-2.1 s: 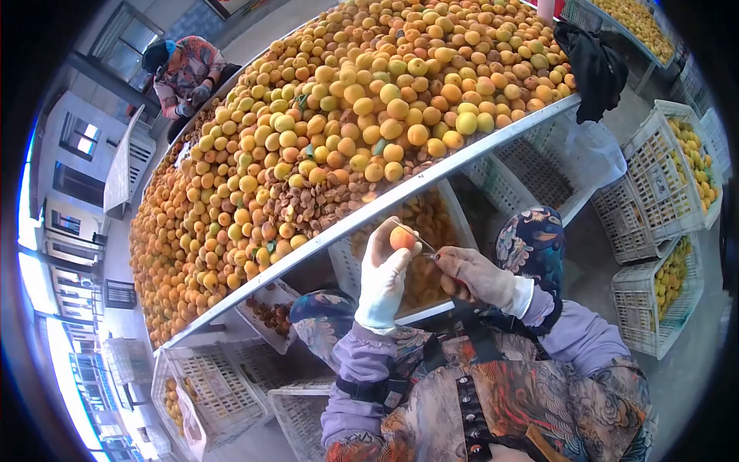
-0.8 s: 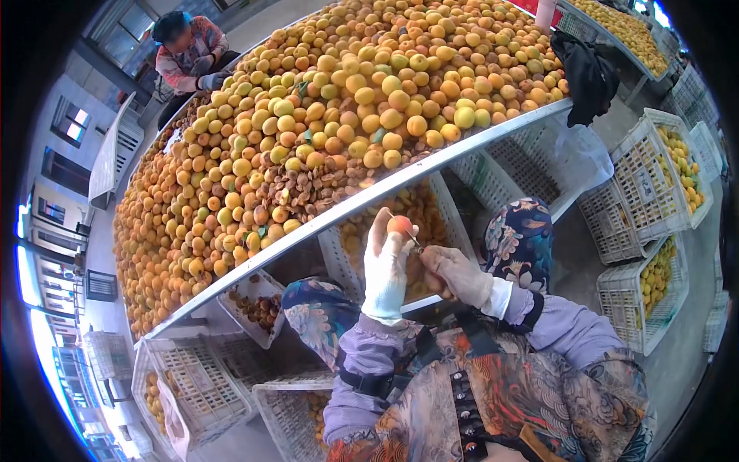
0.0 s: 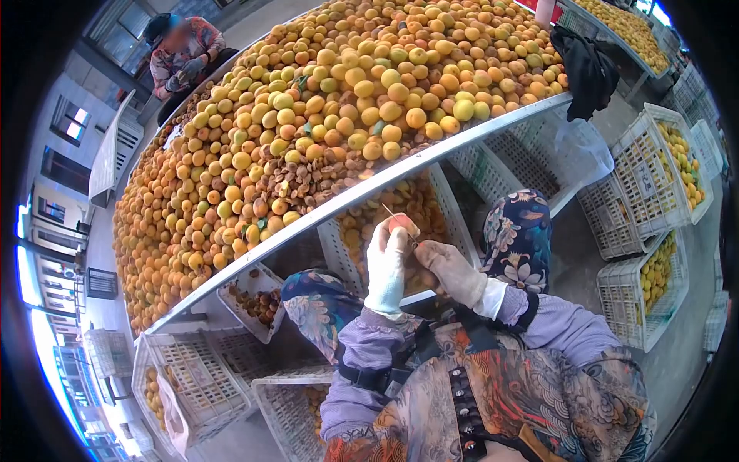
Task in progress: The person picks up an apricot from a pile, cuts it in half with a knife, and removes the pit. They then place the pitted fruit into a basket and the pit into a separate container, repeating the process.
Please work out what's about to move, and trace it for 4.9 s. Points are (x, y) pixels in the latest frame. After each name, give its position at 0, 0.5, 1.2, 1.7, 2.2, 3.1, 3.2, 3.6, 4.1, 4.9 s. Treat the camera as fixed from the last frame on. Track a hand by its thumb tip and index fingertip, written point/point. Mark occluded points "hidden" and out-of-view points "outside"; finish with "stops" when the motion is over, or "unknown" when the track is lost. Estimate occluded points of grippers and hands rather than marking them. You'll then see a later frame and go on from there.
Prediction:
red-handled pitting knife: (413, 241) (414, 247) (410, 254) (414, 254) (408, 251) (448, 196) (451, 199) (461, 182) (443, 199) (462, 186)
red-blushed apricot: (400, 226) (402, 231) (398, 235) (406, 238) (400, 233) (420, 263) (422, 263) (426, 258) (424, 256) (432, 259)
left hand: (394, 226)/(407, 221) (387, 224)/(407, 228) (379, 231)/(400, 229) (390, 235)/(411, 233) (376, 232)/(410, 234) (398, 249)/(431, 250) (399, 248)/(431, 251) (409, 245)/(430, 250) (406, 243)/(430, 242) (415, 238)/(434, 241)
right hand: (418, 246)/(418, 266) (421, 247)/(418, 264) (412, 259)/(407, 263) (420, 256)/(417, 270) (416, 257)/(415, 270) (428, 202)/(422, 216) (428, 204)/(425, 218) (446, 176)/(445, 201) (422, 198)/(420, 209) (445, 186)/(442, 205)

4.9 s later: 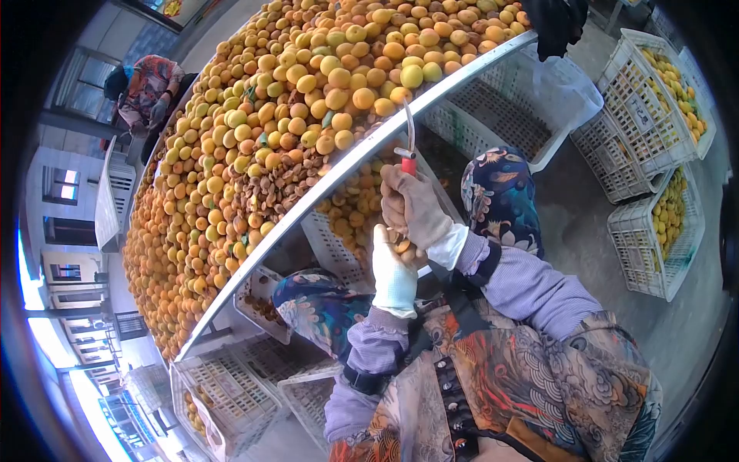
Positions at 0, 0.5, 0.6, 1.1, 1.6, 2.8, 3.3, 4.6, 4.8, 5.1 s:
red-handled pitting knife: (409, 164) (405, 138) (419, 119) (410, 137) (392, 154) (416, 135) (385, 171) (374, 242) (377, 244) (376, 237)
red-blushed apricot: (401, 245) (378, 213) (353, 204) hidden hidden hidden hidden hidden hidden hidden
yellow-orange apricot: hidden hidden hidden hidden hidden (336, 75) (333, 173) (337, 231) (345, 229) (345, 224)
left hand: (378, 227)/(400, 225) (377, 213)/(383, 206) (348, 198)/(357, 193) (252, 158)/(262, 164) (235, 156)/(236, 156) (345, 81)/(327, 67) (329, 184)/(325, 162) (338, 245)/(330, 209) (342, 240)/(340, 210) (346, 235)/(335, 201)
right hand: (388, 170)/(392, 189) (382, 136)/(383, 160) (396, 115)/(394, 139) (394, 139)/(399, 152) (382, 160)/(386, 168) (414, 136)/(406, 143) (389, 170)/(381, 186) (376, 242)/(384, 261) (379, 245)/(387, 262) (378, 237)/(383, 253)

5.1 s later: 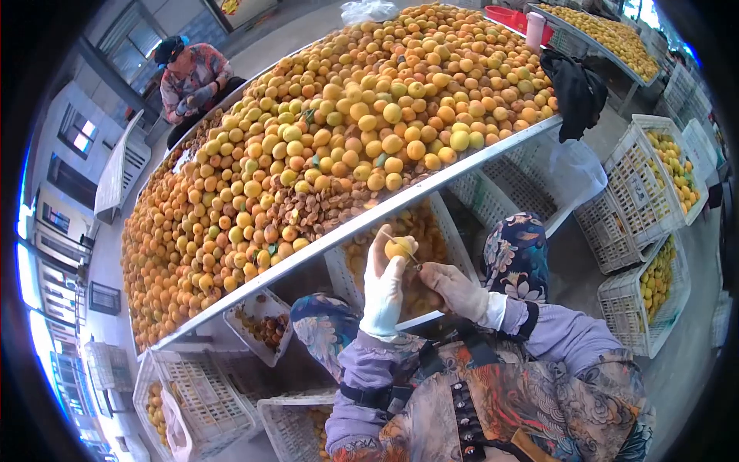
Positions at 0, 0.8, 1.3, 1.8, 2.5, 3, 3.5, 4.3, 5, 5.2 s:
red-handled pitting knife: (420, 267) (416, 273) (421, 270) (415, 285) (419, 273) (414, 202) (409, 223) (416, 257) (453, 215) (441, 222)
yellow-orange apricot: (398, 249) (409, 252) (411, 248) (396, 254) (373, 263) (385, 262) (387, 265) (408, 282) (418, 282) (423, 282)
left hand: (401, 258)/(390, 230) (388, 246)/(411, 247) (393, 242)/(419, 249) (377, 247)/(409, 254) (363, 265)/(370, 257) (374, 264)/(380, 253) (380, 256)/(387, 250) (396, 262)/(408, 253) (398, 258)/(422, 263) (403, 256)/(424, 258)
right hand: (424, 267)/(423, 282) (417, 276)/(409, 284) (420, 273)/(411, 280) (417, 272)/(414, 296) (416, 257)/(410, 282) (403, 203)/(398, 211) (393, 232)/(391, 227) (408, 273)/(404, 267) (441, 221)/(441, 219) (428, 241)/(427, 236)

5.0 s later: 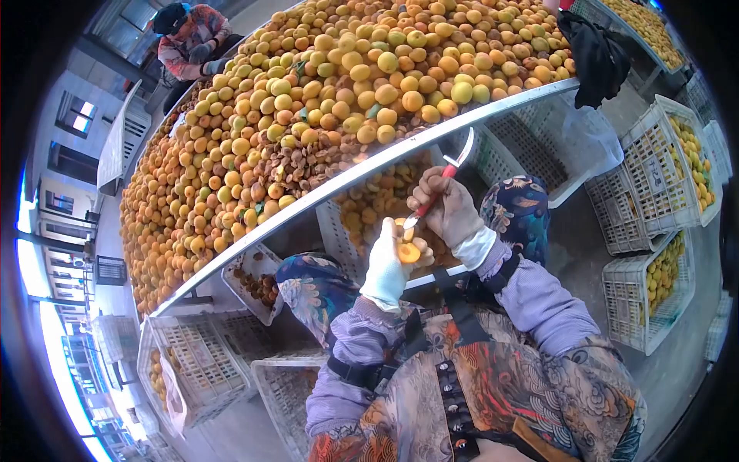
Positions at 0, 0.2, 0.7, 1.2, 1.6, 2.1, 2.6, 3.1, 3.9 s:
red-handled pitting knife: (447, 174) (430, 182) (453, 177) (454, 179) (450, 174) (434, 127) (441, 158) (459, 152) (424, 206)
yellow-orange apricot: (406, 246) (411, 246) (415, 244) (420, 247) (417, 239) (323, 164) hidden hidden hidden
yellow apricot: hidden hidden hidden hidden hidden hidden hidden (387, 90) (383, 190)
left hand: (385, 219)/(412, 226) (390, 217)/(414, 220) (393, 219)/(417, 225) (402, 223)/(414, 224) (394, 211)/(412, 203) (307, 143)/(320, 152) (359, 158)/(349, 144) (394, 99)/(387, 78) (375, 200)/(377, 171)
right hand: (433, 180)/(433, 177) (414, 203)/(414, 197) (433, 183)/(436, 180) (433, 188)/(434, 186) (429, 180)/(428, 179) (412, 134)/(410, 129) (436, 163)/(428, 159) (460, 154)/(450, 155) (422, 214)/(418, 215)

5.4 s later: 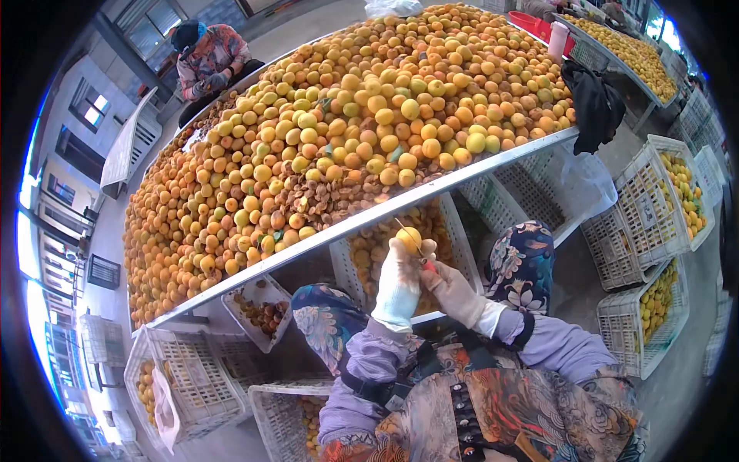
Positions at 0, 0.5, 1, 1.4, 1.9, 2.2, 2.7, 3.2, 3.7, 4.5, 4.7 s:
red-handled pitting knife: (427, 263) (426, 263) (424, 265) (425, 264) (415, 263) (415, 268) (441, 213) (473, 204) (451, 211) (488, 167) (489, 171)
yellow apricot: (408, 240) (410, 243) (411, 246) (411, 245) (401, 242) (399, 246) (388, 259) (432, 272) (437, 282) (325, 185) hidden
left hand: (391, 243)/(415, 233) (400, 241)/(417, 240) (393, 238)/(415, 240) (396, 239)/(417, 239) (381, 242)/(402, 235) (371, 252)/(386, 243) (367, 253)/(391, 243) (417, 260)/(435, 257) (418, 254)/(441, 263) (330, 172)/(333, 180) (306, 157)/(310, 173)
right hand: (423, 273)/(416, 272) (422, 271)/(414, 273) (421, 273)/(415, 280) (422, 269)/(415, 277) (416, 264)/(415, 279) (418, 266)/(414, 286) (433, 227)/(425, 226) (452, 200)/(447, 221) (435, 211)/(434, 230) (471, 161)/(467, 181) (473, 167)/(469, 183)

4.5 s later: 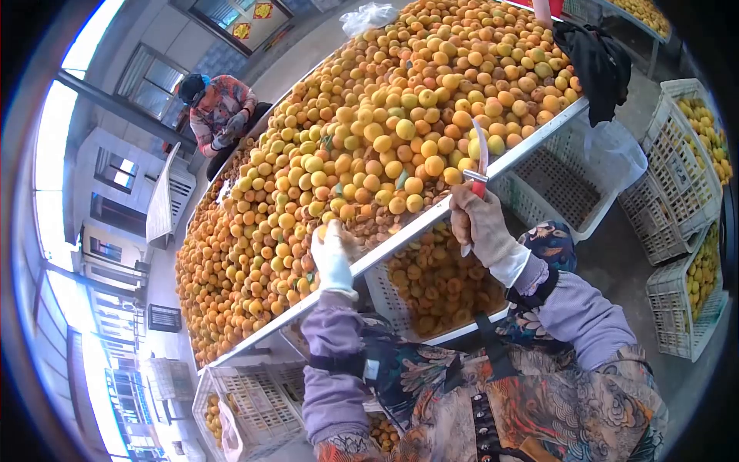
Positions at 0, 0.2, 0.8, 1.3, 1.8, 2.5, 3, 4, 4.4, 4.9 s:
red-handled pitting knife: (478, 187) (485, 187) (483, 191) (482, 196) (473, 204) (469, 207) (465, 209) (458, 213) stops
brownish apricot: hidden hidden hidden hidden (367, 150) (362, 150) (336, 191) hidden hidden hidden
orange apricot: hidden hidden hidden hidden hidden hidden (360, 194) (360, 194) (359, 194) (340, 191)
left hand: (333, 222)/(338, 228) (310, 211)/(319, 223) (376, 178)/(362, 169) (375, 158)/(362, 148) (379, 158)/(363, 149) (371, 153)/(357, 141) (347, 189)/(345, 185) (356, 198)/(347, 185) (364, 201)/(353, 192) (344, 213)/(343, 195)
right hand: (458, 186)/(459, 207) (467, 187)/(467, 204) (472, 194)/(467, 205) (470, 199)/(465, 210) (461, 209)/(459, 218) (458, 213)/(457, 221) (454, 216)/(454, 223) (449, 223)/(449, 227) stops

